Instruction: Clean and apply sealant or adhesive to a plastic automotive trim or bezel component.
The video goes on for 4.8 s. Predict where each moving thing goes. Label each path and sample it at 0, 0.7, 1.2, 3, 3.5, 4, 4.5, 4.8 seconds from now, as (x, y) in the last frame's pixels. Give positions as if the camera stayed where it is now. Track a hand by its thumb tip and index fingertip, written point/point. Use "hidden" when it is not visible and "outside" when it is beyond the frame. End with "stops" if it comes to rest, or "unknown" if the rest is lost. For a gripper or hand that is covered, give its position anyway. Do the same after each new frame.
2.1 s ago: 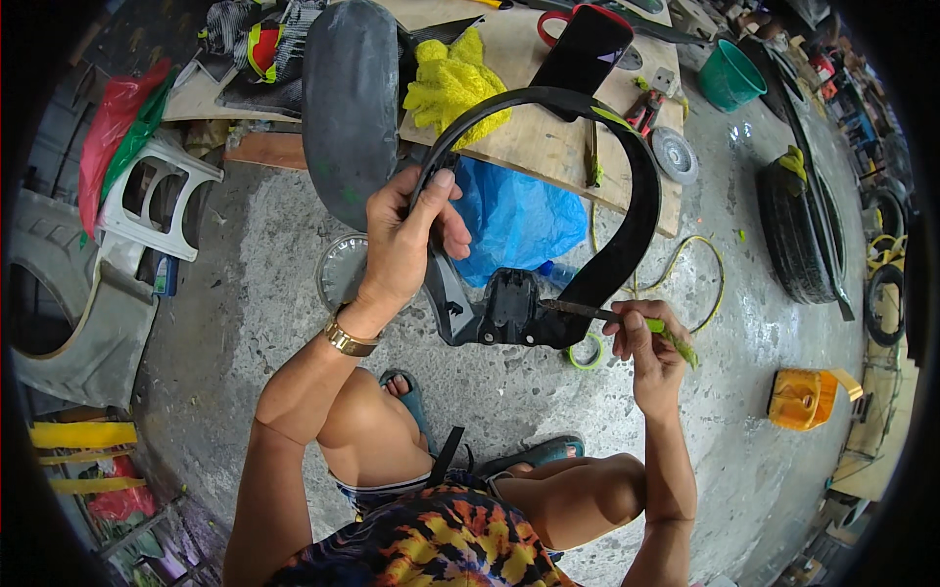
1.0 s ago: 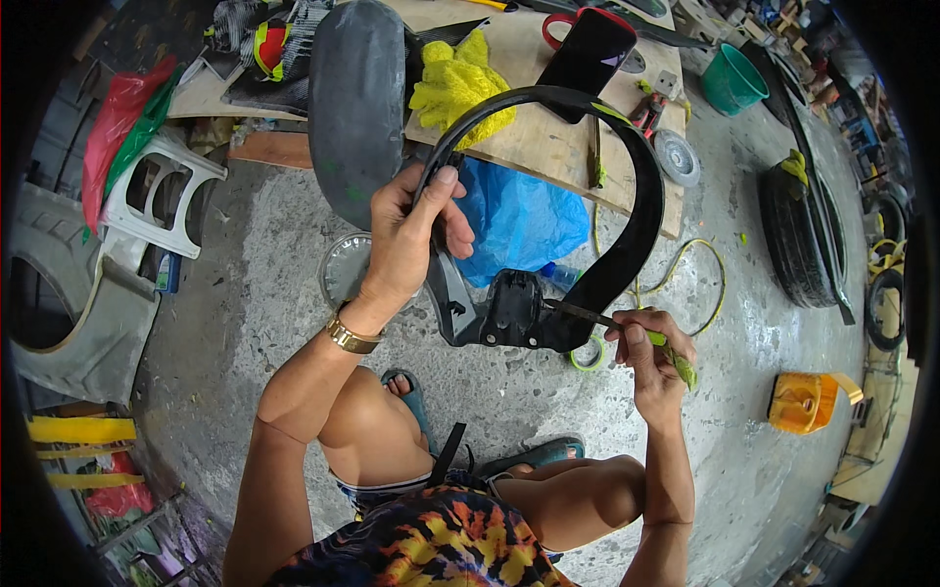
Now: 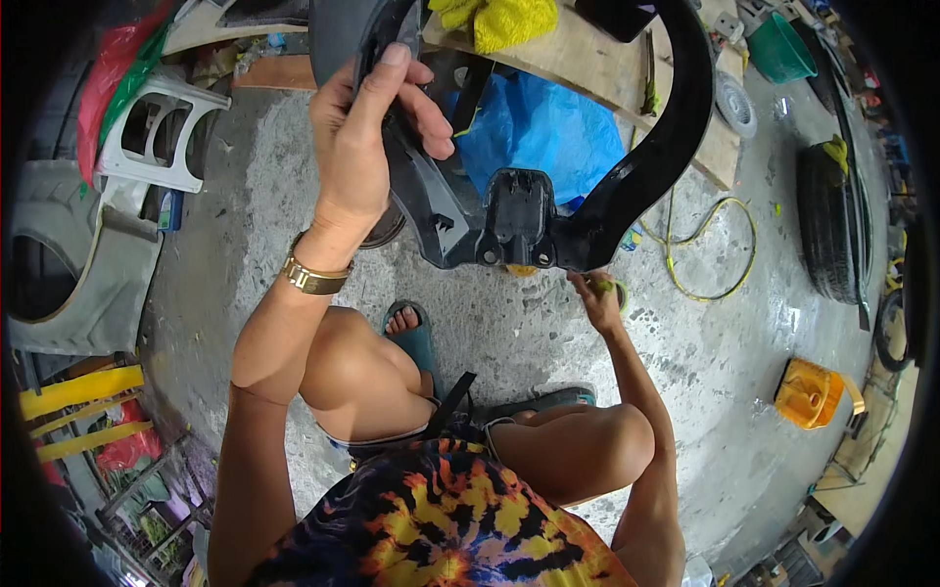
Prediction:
black ring-shaped plastic trim bezel: (520, 208) (514, 214) (527, 214) hidden hidden (551, 217) stops
thin metal spatula with green-taped handle: (599, 285) (571, 289) (641, 310) (665, 280) (668, 286) (658, 290) (656, 290) (667, 293)
left hand: (395, 50)/(423, 78) (401, 58)/(427, 86) (428, 68)/(446, 99) unknown
right hand: (572, 274)/(570, 272) (548, 274)/(548, 269) (653, 298)/(642, 301) (672, 276)/(662, 267) (672, 285)/(664, 273) (662, 290)/(659, 272) (658, 290)/(654, 274) (673, 300)/(670, 285)

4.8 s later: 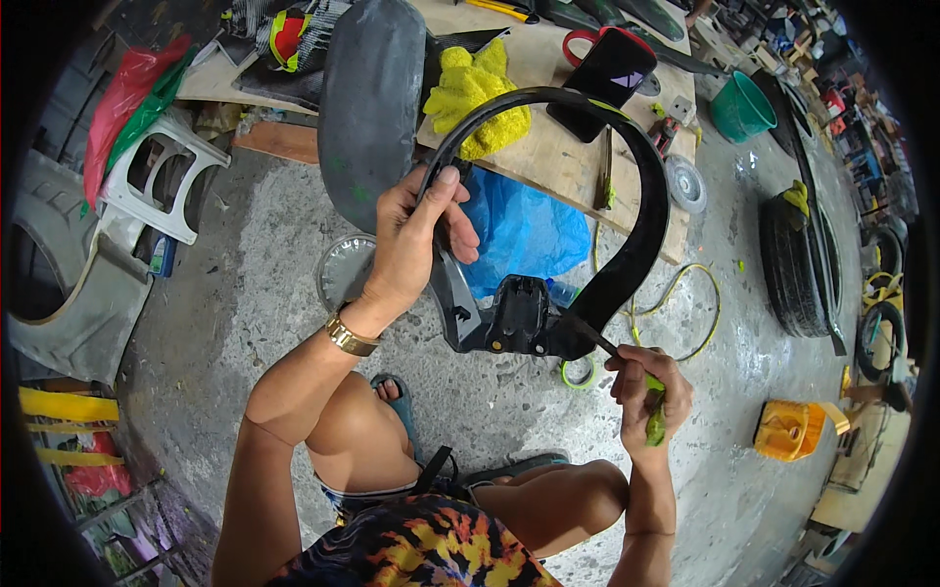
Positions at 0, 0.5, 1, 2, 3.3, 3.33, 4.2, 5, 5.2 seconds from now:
black ring-shaped plastic trim bezel: (521, 305) (519, 305) (515, 309) hidden (515, 309) (515, 311) (516, 308) (526, 308) (496, 311)
thin metal spatula with green-taped handle: (620, 357) (614, 356) (611, 359) (617, 363) (620, 366) (620, 367) (621, 357) (648, 395) (620, 393)
right hand: (625, 362)/(622, 350) (616, 358)/(612, 345) (615, 362)/(609, 348) (622, 364)/(618, 354) (621, 366)/(617, 359) (623, 366)/(619, 359) (615, 372)/(621, 357) (667, 401)/(658, 391) (623, 389)/(618, 386)

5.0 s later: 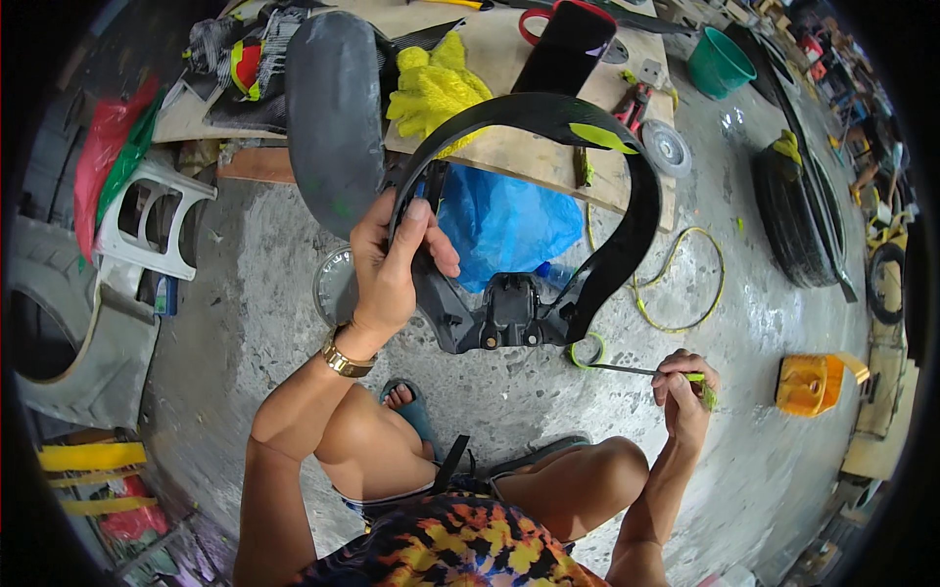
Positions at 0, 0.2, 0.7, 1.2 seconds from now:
black ring-shaped plastic trim bezel: (511, 302) (482, 308) (440, 316) (444, 301)
thin metal spatula with green-taped handle: (654, 373) (627, 372) (562, 305) (543, 332)
left hand: (417, 200)/(434, 223) (388, 226)/(399, 242) (332, 324)/(338, 322) (344, 323)/(348, 324)
right hand: (674, 377)/(664, 366) (630, 368)/(624, 366) (558, 303)/(556, 309) (547, 326)/(542, 329)

